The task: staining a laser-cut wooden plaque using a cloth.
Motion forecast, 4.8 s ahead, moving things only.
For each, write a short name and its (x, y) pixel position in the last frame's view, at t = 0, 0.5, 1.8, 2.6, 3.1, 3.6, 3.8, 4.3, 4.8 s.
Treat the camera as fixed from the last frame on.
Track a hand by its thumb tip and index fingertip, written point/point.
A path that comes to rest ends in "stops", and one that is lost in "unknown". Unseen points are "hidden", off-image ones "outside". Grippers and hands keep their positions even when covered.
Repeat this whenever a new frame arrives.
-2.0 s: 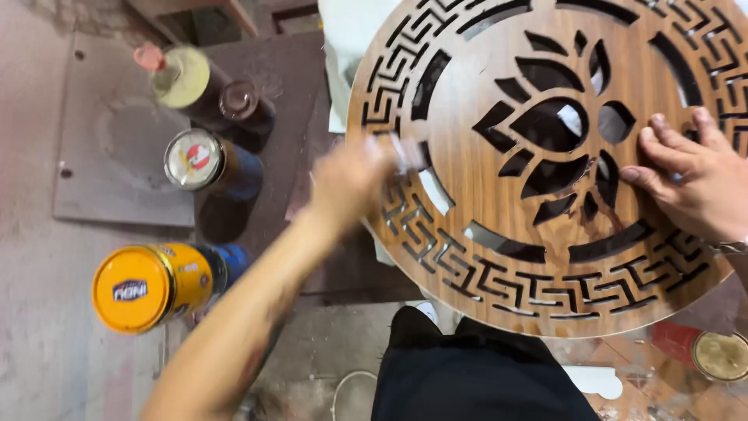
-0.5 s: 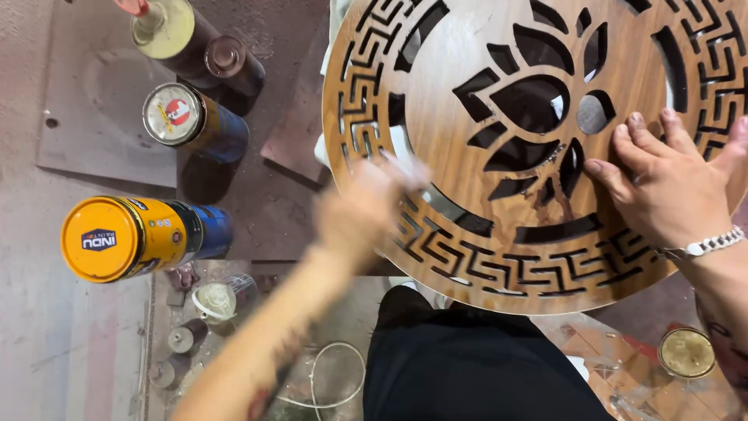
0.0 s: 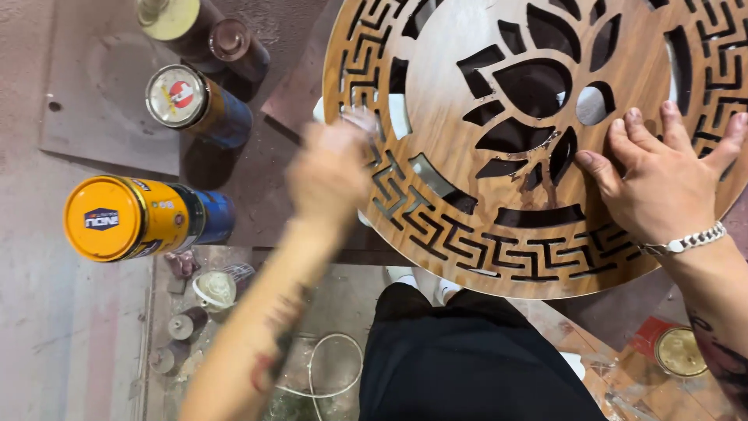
stained white wiping cloth: (353, 129) (440, 232) (336, 172) (327, 238) (331, 233) (357, 207) (372, 185) (389, 156) (392, 156)
left hand: (351, 146)/(364, 132) (432, 243)/(441, 234) (327, 182)/(329, 166) (323, 245)/(314, 232) (325, 239)/(316, 228) (349, 213)/(340, 197) (363, 189)/(355, 173) (385, 168)/(383, 146) (389, 162)/(389, 147)
right hand: (580, 155)/(618, 128) (580, 154)/(615, 124) (584, 152)/(618, 122) (455, 205)/(455, 198) (476, 204)/(478, 201) (672, 164)/(669, 205) (684, 187)/(678, 210) (578, 228)/(562, 194) (491, 202)/(502, 212)

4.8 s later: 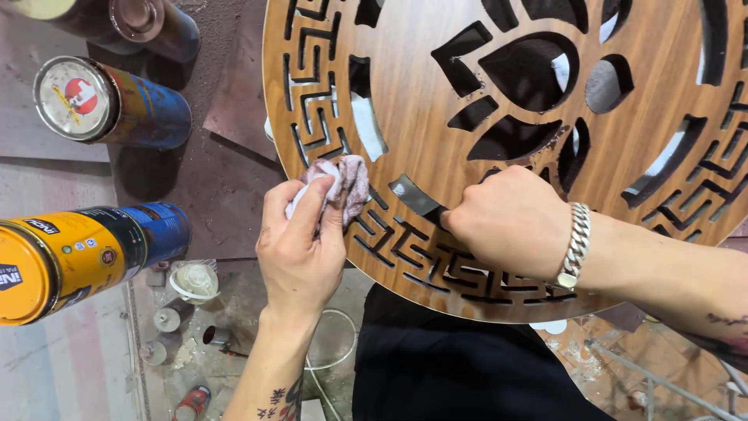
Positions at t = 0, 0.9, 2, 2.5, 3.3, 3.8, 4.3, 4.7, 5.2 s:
round laser-cut wooden lotus plaque: (534, 76) (534, 76) (534, 76) (534, 76) (509, 73) (506, 75) (512, 74) stops
stained white wiping cloth: (339, 189) (337, 194) (343, 197) (365, 212) (401, 227) (464, 263) (421, 252) (462, 277) (311, 188)
left hand: (336, 197)/(333, 180) (337, 204)/(327, 185) (340, 210)/(334, 184) (370, 230)/(374, 213) (400, 257)/(412, 237) (447, 266)/(465, 246) (417, 261)/(429, 236) (451, 279)/(456, 261) (317, 196)/(324, 181)
right hand: (469, 218)/(483, 229) (472, 201)/(452, 185) outside/(721, 269) unknown

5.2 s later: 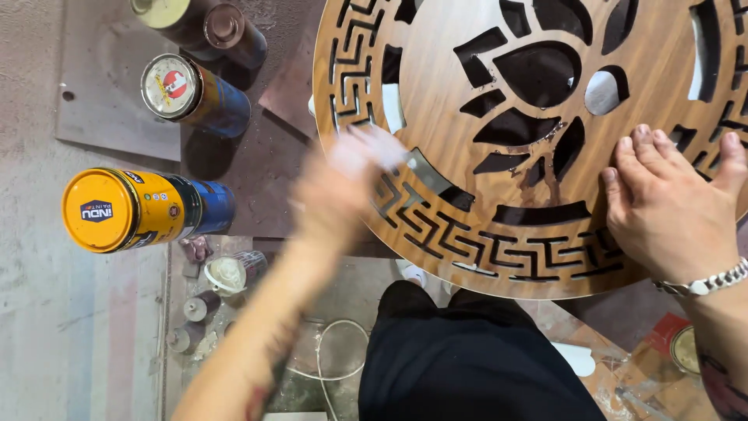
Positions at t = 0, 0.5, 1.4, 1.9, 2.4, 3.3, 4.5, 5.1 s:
round laser-cut wooden lotus plaque: (547, 77) (547, 72) (549, 69) (555, 62) (544, 61) (543, 76) (552, 88) (545, 80)
stained white wiping cloth: (367, 150) (314, 140) (412, 239) (413, 238) (325, 139) (370, 209) (353, 127) (461, 252)
left hand: (370, 158)/(378, 145) (339, 165)/(347, 148) (403, 247)/(417, 238) (412, 253)/(419, 232) (321, 162)/(320, 141) (359, 214)/(366, 189) (385, 152)/(381, 138) (453, 247)/(463, 225)
right hand: (613, 167)/(625, 137) (611, 166)/(622, 138) (614, 167)/(627, 138) (606, 170)/(621, 137) (599, 173)/(613, 144) (612, 180)/(622, 150) (631, 186)/(641, 147) (614, 183)/(624, 153)

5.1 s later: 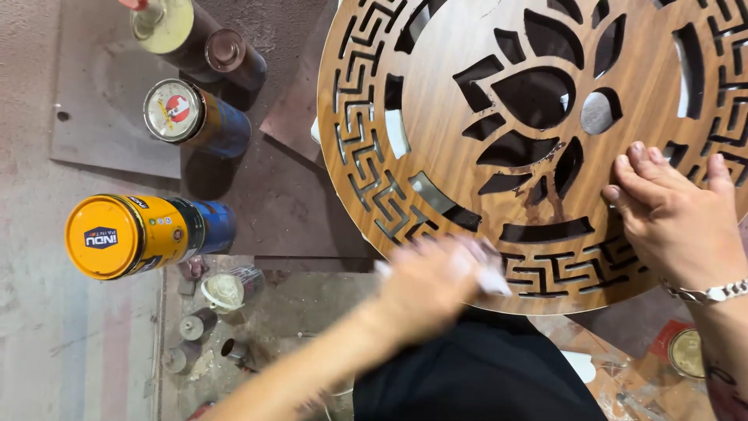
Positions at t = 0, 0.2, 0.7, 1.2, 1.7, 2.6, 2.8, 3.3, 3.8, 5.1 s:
round laser-cut wooden lotus plaque: (543, 99) (545, 94) (547, 86) (547, 86) (548, 93) (554, 91) (558, 88) (562, 89) (556, 102) (552, 102)
stained white wiping cloth: (473, 267) (384, 180) (483, 259) (477, 294) (417, 267) (471, 299) (494, 301) (442, 297) (451, 289) (424, 266)
left hand: (464, 262)/(475, 240) (408, 209)/(413, 186) (467, 263)/(474, 250) (474, 295)/(481, 281) (405, 270)/(397, 256) (464, 306)/(472, 290) (498, 313)/(500, 294) (449, 311)/(447, 291) (459, 300)/(448, 285) (431, 285)/(419, 249)
right hand: (611, 196)/(619, 167) (606, 190)/(615, 164) (601, 180)/(612, 157) (595, 182)/(606, 160) (592, 180)/(608, 159) (606, 188)/(606, 164) (606, 190)/(601, 165) (606, 196)/(603, 168) (605, 192)/(603, 165) (621, 165)/(599, 160)

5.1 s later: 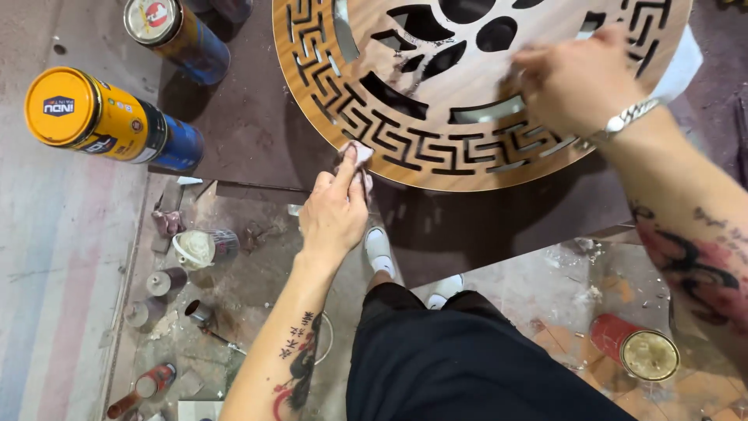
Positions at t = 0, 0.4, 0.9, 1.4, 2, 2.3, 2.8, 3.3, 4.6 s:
round laser-cut wooden lotus plaque: (477, 12) (482, 7) (491, 2) outside outside (493, 1) outside outside outside
stained white wiping cloth: (356, 161) (376, 180) (395, 170) (387, 160) (371, 143) (361, 138) (374, 144) (347, 127) (332, 33)
left hand: (360, 177)/(355, 148) (382, 192)/(377, 157) (383, 180)/(382, 143) (382, 173)/(381, 141) (370, 162)/(370, 134) (357, 159)/(364, 125) (366, 159)/(374, 128) (341, 134)/(353, 105) (325, 45)/(333, 20)
right hand: (535, 74)/(522, 77) (563, 99)/(532, 59) (537, 90)/(529, 65) (535, 91)/(526, 63) (537, 94)/(532, 62) (519, 98)/(528, 61) (510, 88)/(523, 65) (512, 99)/(516, 63) (502, 70)/(493, 40)

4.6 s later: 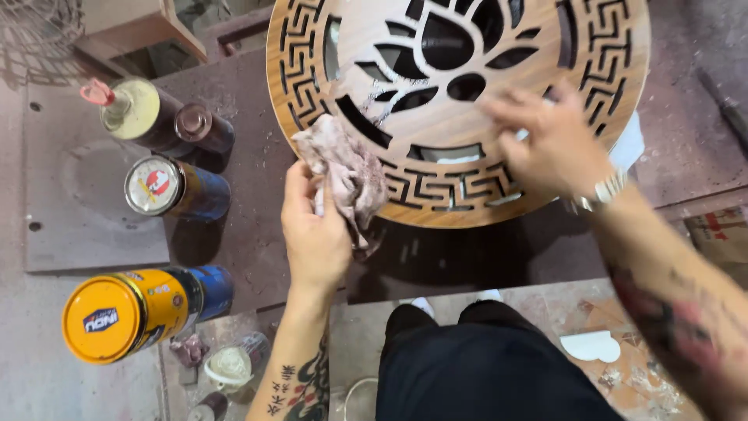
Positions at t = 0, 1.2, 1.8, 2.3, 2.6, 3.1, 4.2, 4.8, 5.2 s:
round laser-cut wooden lotus plaque: (453, 53) (458, 66) (461, 98) (468, 89) (461, 94) stops
stained white wiping cloth: (345, 173) (489, 151) (551, 132) (538, 118) (549, 115) (539, 86) (538, 93) (533, 87) (536, 101)
left hand: (343, 187)/(341, 161) (288, 150)/(272, 125) (352, 145)/(348, 88) (410, 160)/(372, 101) (418, 174)/(378, 115) (418, 176)/(381, 117) stops
right hand: (501, 138)/(480, 113) (501, 169)/(488, 149) (559, 150)/(550, 132) (525, 142)/(527, 113) (544, 129)/(546, 107) (525, 101)/(539, 69) (516, 113)/(537, 74) (510, 111)/(535, 67) (510, 131)/(533, 89)

